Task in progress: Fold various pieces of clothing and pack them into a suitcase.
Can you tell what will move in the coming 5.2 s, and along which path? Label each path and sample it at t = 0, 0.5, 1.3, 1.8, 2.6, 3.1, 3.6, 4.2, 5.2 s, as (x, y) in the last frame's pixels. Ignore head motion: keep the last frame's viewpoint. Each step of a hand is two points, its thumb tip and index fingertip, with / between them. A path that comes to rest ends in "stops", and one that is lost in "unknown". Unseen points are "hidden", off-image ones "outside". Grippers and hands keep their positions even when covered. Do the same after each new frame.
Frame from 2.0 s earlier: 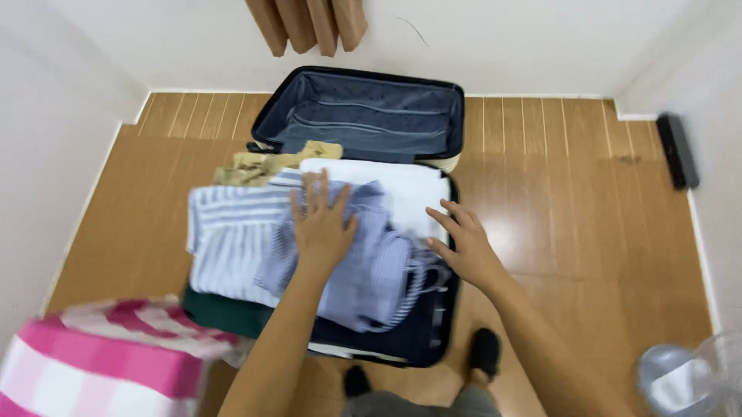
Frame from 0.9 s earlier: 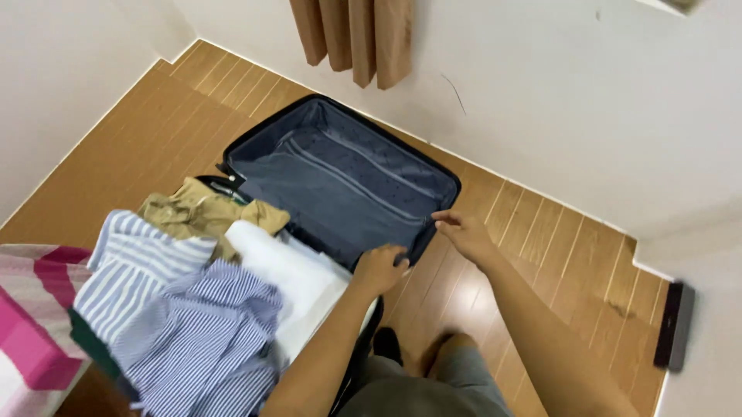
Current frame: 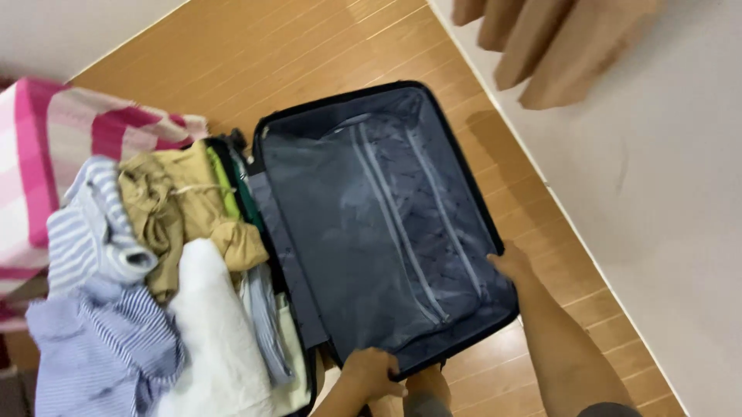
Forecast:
cream hard-shell suitcase: (296, 261) (306, 267) (6, 398) (100, 340) (169, 288) (149, 284) (154, 271) (122, 252) (163, 265)
left hand: (402, 390)/(393, 375) (387, 401)/(394, 383) outside outside (62, 309)/(129, 301) (81, 290)/(150, 300) (86, 199)/(124, 198) (71, 190)/(124, 205) (98, 192)/(135, 199)
right hand: (485, 256)/(502, 237) (526, 228)/(537, 211) outside outside (56, 340)/(83, 304) (35, 341)/(67, 304) (5, 271)/(25, 236) (45, 161)/(61, 129) (48, 162)/(58, 132)

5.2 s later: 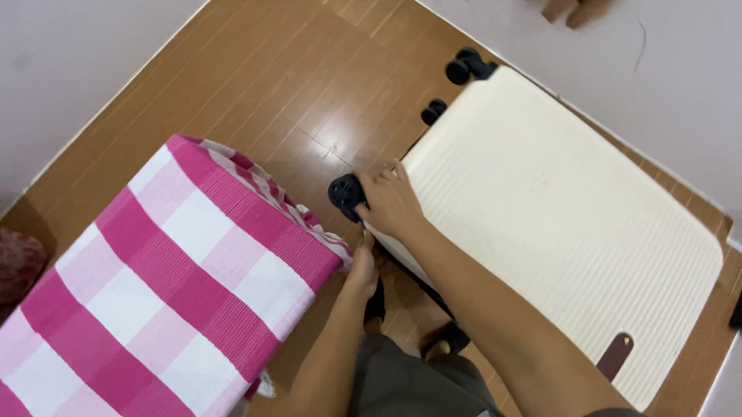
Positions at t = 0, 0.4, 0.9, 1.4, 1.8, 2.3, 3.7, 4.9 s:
cream hard-shell suitcase: (545, 232) (545, 219) (514, 214) (529, 211) (544, 239) (544, 239) (533, 223) (534, 223)
left hand: (368, 231)/(380, 228) (370, 231)/(382, 235) (411, 253)/(417, 267) (384, 230)/(383, 236) (417, 117)/(422, 121) (474, 53)/(475, 61) (490, 109)/(497, 110) (466, 92)/(464, 97)
right hand: (361, 207)/(359, 172) (616, 310)/(639, 294) (635, 362)/(612, 354) (630, 348)/(642, 351) (589, 189)/(595, 174) (510, 64)/(511, 66) (475, 71)/(481, 78) (486, 96)/(485, 95)

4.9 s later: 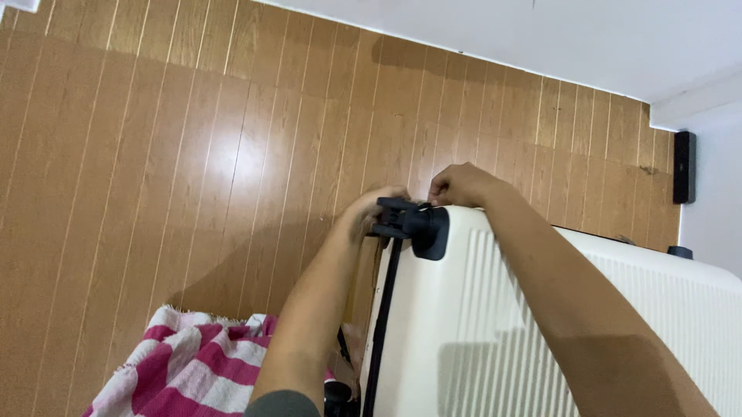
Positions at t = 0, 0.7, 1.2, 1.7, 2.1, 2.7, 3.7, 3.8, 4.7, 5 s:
cream hard-shell suitcase: (539, 336) (545, 353) (539, 344) (530, 333) (534, 328) (543, 331) (521, 323) (519, 323) (512, 324) (520, 317)
left hand: (407, 196)/(407, 203) (412, 216)/(410, 226) (403, 209)/(403, 215) (422, 193)/(424, 204) (403, 220)/(407, 224) (426, 250)/(419, 239) (417, 296)/(401, 288) (421, 295)/(398, 284) (444, 276)/(412, 267) (432, 259)/(410, 260)
right hand: (436, 205)/(433, 199) (422, 219)/(418, 214) (427, 214)/(421, 208) (432, 209)/(432, 202) (434, 202)/(436, 197) (438, 202)/(438, 199) (431, 196)/(438, 196) (432, 194)/(438, 194) (436, 188)/(442, 190) (432, 187)/(437, 188)

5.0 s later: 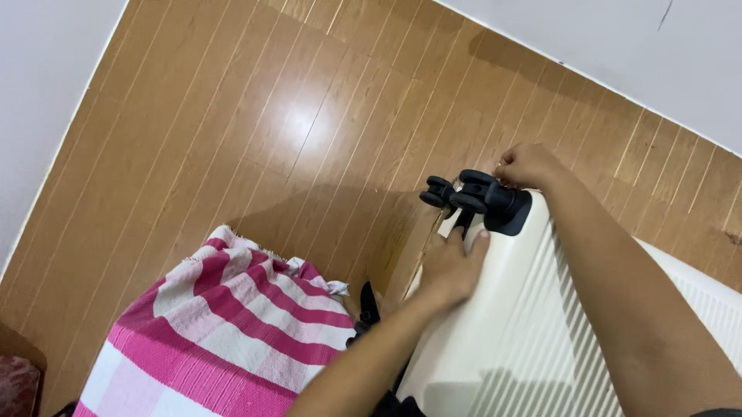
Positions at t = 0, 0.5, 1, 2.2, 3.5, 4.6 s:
cream hard-shell suitcase: (556, 327) (553, 326) (547, 321) (590, 409) outside outside
left hand: (481, 234)/(457, 235) (467, 222)/(456, 233) (475, 228)/(459, 237) (414, 308)/(415, 305) outside outside
right hand: (497, 173)/(501, 176) (496, 177)/(499, 176) (471, 185)/(473, 190) (454, 285)/(451, 267) outside outside

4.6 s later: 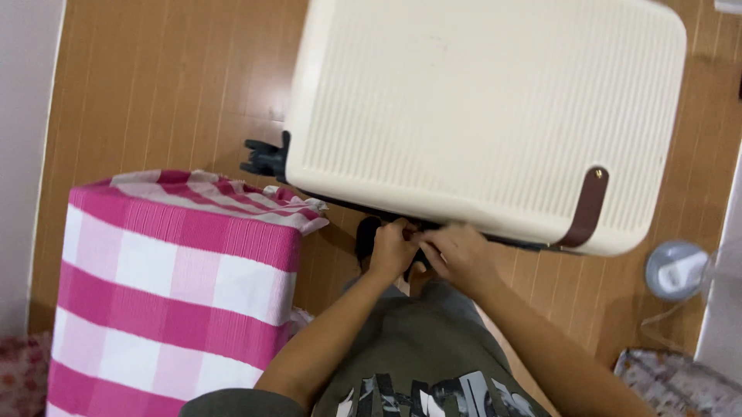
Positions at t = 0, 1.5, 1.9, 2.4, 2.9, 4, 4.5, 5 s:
cream hard-shell suitcase: (481, 122) (426, 105) (480, 96) (545, 85) (532, 72) (525, 72) (522, 51) (536, 41)
left hand: (418, 235)/(412, 227) (392, 222)/(385, 212) (526, 242)/(522, 225) (683, 163)/(706, 124) (673, 115)/(676, 78) (636, 48)/(622, 1) (640, 49)/(617, 7) (649, 21)/outside
right hand: (422, 247)/(424, 242) (459, 230)/(454, 234) (570, 238)/(564, 238) (592, 202)/(583, 205) (607, 129)/(598, 132) (591, 55)/(588, 66) (582, 44)/(579, 58) (610, 66)/(621, 73)

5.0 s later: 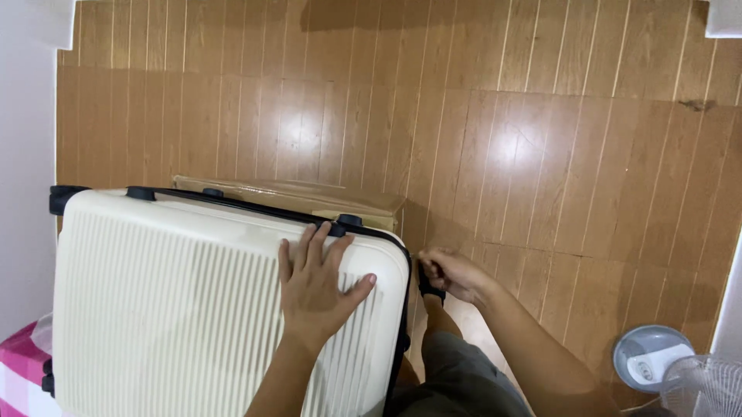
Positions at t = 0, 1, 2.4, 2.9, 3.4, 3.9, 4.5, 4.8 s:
cream hard-shell suitcase: (230, 313) (216, 322) (256, 333) (261, 358) (230, 416) (269, 389) (279, 332) (273, 176)
left hand: (372, 278)/(347, 236) (375, 280)/(348, 241) (268, 382)/(285, 358) (252, 416)/(283, 378) outside outside (166, 389)/(183, 405) (184, 175)/(184, 197)
right hand: (421, 253)/(430, 265) (356, 202)/(350, 209) outside outside outside outside/(213, 351) (322, 266)/(274, 179) (338, 113)/(329, 76)

